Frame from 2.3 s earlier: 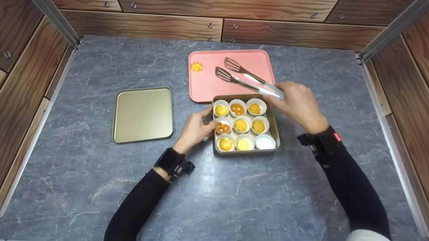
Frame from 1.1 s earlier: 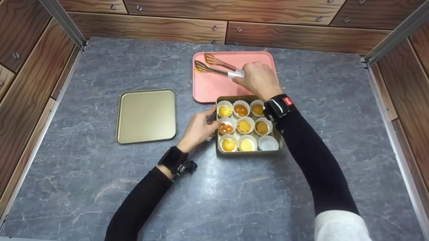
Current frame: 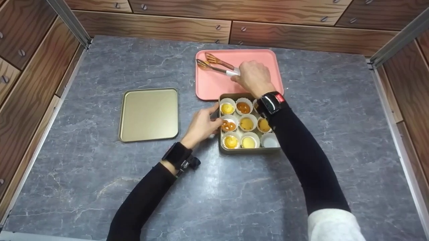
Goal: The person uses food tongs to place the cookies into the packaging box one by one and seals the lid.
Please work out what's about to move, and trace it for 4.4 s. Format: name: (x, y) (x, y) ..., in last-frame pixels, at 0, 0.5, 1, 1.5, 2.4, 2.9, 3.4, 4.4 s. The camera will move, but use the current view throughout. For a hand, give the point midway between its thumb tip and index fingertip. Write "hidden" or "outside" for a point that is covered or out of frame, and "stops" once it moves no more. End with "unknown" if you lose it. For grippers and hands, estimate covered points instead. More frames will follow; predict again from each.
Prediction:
metal food tongs: (225, 68) (235, 71) (248, 76) (258, 79) (278, 98) (290, 109) (298, 119) (312, 135)
orange flower-shaped cookie: (204, 64) (216, 65) (227, 67) (236, 68) (252, 84) (260, 94) (265, 108) (274, 131)
right hand: (243, 83) (253, 87) (264, 93) (278, 99) (299, 116) (312, 125) (325, 135) (343, 146)

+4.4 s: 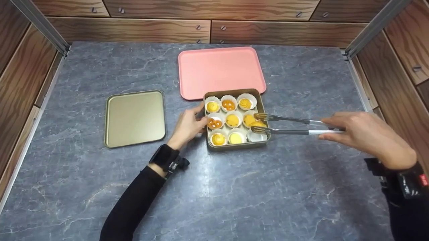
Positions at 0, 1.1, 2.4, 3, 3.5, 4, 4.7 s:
metal food tongs: (295, 126) (291, 129) (302, 96) (298, 99) (296, 102) (301, 108) (301, 108)
orange flower-shaped cookie: (259, 125) (255, 136) stops
left hand: (213, 114) (213, 114) (213, 114) (213, 114) (213, 114) (213, 113) (168, 104)
right hand: (324, 134) (316, 134) (319, 114) (313, 119) (310, 121) (309, 116) (278, 116)

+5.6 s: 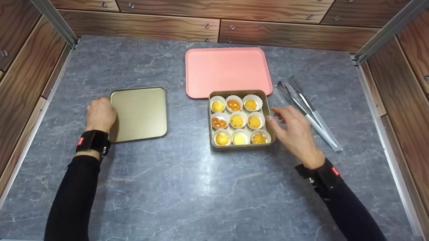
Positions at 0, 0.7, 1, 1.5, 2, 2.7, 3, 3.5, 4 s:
square gold tin lid: (137, 114) (143, 98) (170, 96) (209, 92) (240, 114) (237, 114) (240, 110) (243, 112) (242, 116)
left hand: (117, 110) (125, 99) (150, 96) (184, 100) (208, 115) (215, 117) (207, 108) (219, 115) (219, 119)
right hand: (275, 118) (270, 117) (264, 114) (263, 110) (267, 108) (267, 109) (270, 106) (273, 105) (271, 109)

